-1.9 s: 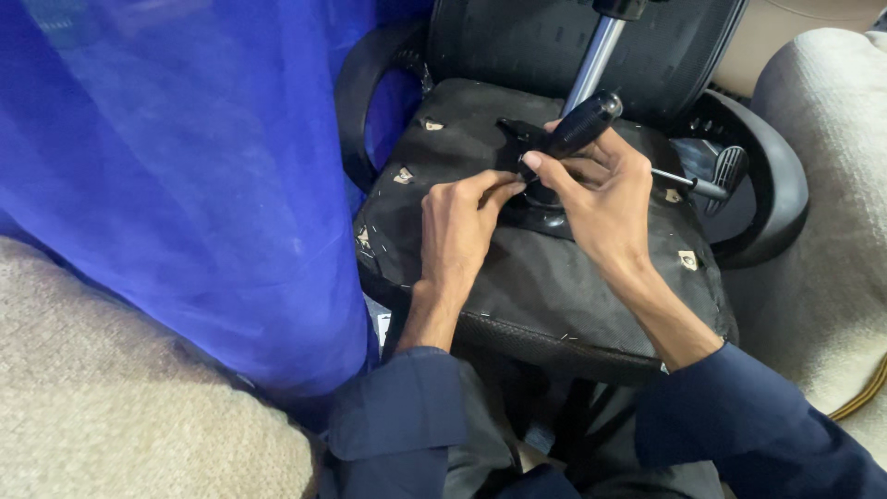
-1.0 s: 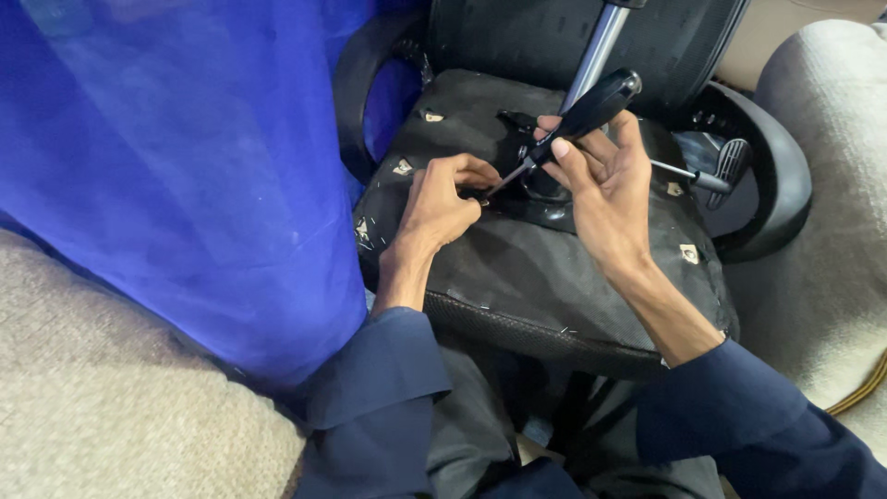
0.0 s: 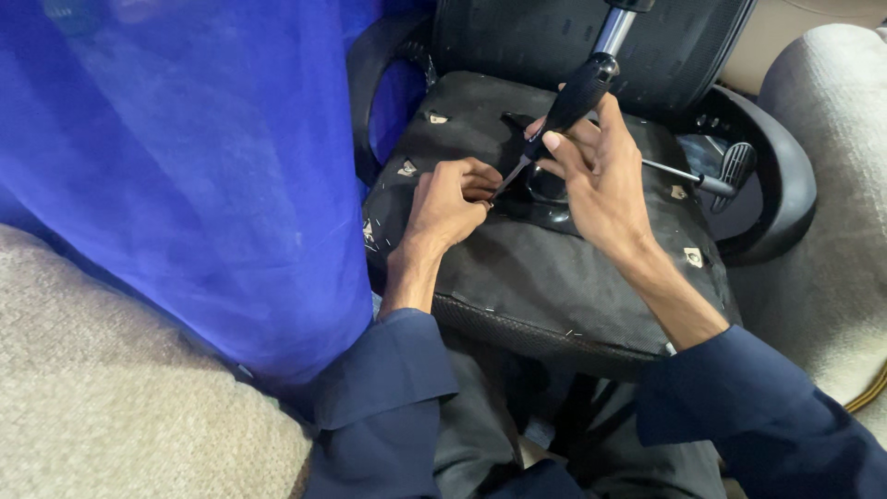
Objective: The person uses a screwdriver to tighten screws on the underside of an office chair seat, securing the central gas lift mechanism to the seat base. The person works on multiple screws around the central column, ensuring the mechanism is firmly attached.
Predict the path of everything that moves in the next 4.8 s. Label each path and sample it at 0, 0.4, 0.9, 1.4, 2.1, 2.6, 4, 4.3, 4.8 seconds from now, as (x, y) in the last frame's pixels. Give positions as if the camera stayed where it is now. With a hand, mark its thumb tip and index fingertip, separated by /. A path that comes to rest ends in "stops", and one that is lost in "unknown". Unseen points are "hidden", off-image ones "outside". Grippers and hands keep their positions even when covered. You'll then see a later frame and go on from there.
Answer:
black-handled screwdriver: (559, 121) (559, 116) (554, 116) (555, 114) (556, 111) (556, 109) (536, 113) (539, 105) (532, 106)
left hand: (479, 204)/(497, 177) (475, 193)/(486, 173) (476, 197)/(488, 173) (486, 211)/(495, 181) (486, 190)/(496, 177) (484, 182)/(488, 176) (494, 186)/(486, 180) (489, 187)/(485, 178) (513, 180)/(507, 169)
right hand: (552, 135)/(562, 95) (552, 138)/(564, 87) (547, 137)/(560, 77) (548, 133)/(560, 87) (546, 128)/(566, 86) (547, 127)/(566, 79) (509, 145)/(531, 112) (528, 140)/(533, 100) (522, 132)/(539, 100)

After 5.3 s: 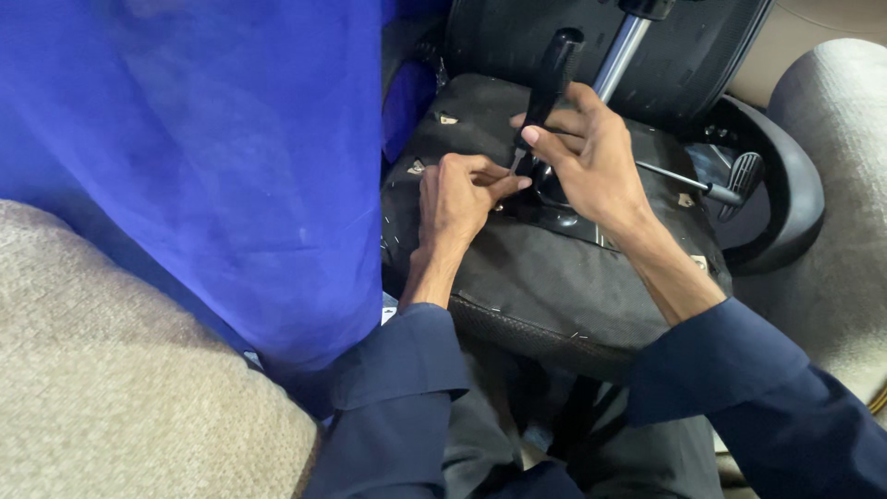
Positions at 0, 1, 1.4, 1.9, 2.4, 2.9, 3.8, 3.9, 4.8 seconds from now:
black-handled screwdriver: (542, 104) (558, 106) (565, 107) (568, 113) (577, 129) (572, 119) stops
left hand: (528, 181)/(508, 174) (534, 179)/(514, 172) (531, 168)/(524, 158) (530, 177)/(521, 165) (537, 183)/(524, 167) (531, 174)/(528, 159) (530, 171)/(532, 160) (528, 169)/(528, 159) (534, 161)/(535, 150)
right hand: (531, 129)/(558, 85) (529, 134)/(528, 108) (542, 131)/(553, 101) (536, 137)/(545, 117) (546, 140)/(546, 121) (549, 139)/(574, 109) (552, 145)/(567, 98) (550, 144)/(568, 95) (557, 134)/(578, 76)

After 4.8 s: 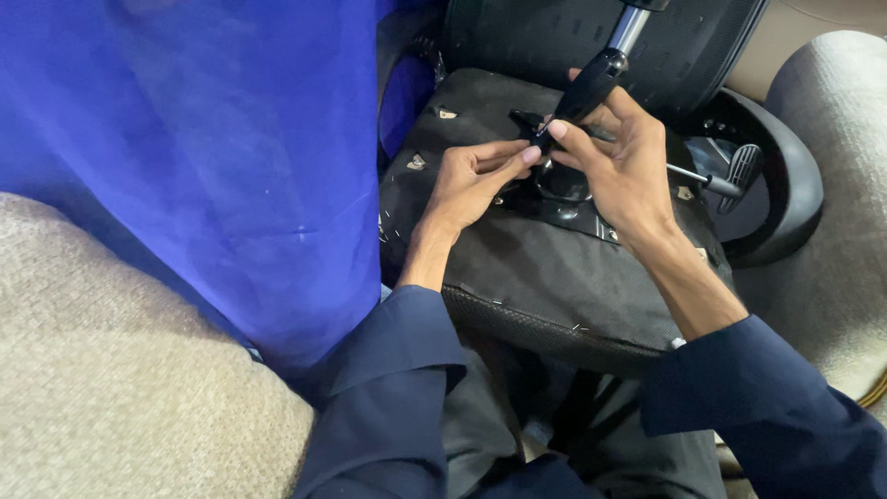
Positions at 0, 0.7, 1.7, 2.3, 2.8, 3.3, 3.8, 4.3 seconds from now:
left hand: (532, 154)/(533, 143) (536, 155)/(533, 133) (543, 179)/(528, 163) (531, 167)/(522, 156) (533, 165)/(529, 160) (538, 173)/(523, 163) (528, 160)/(533, 150) (530, 164)/(524, 150)
right hand: (555, 127)/(576, 68) (559, 116)/(592, 61) (535, 128)/(547, 95) (545, 123)/(551, 77) (552, 124)/(559, 82) (535, 133)/(544, 86) (559, 122)/(576, 74) (561, 113)/(579, 69)

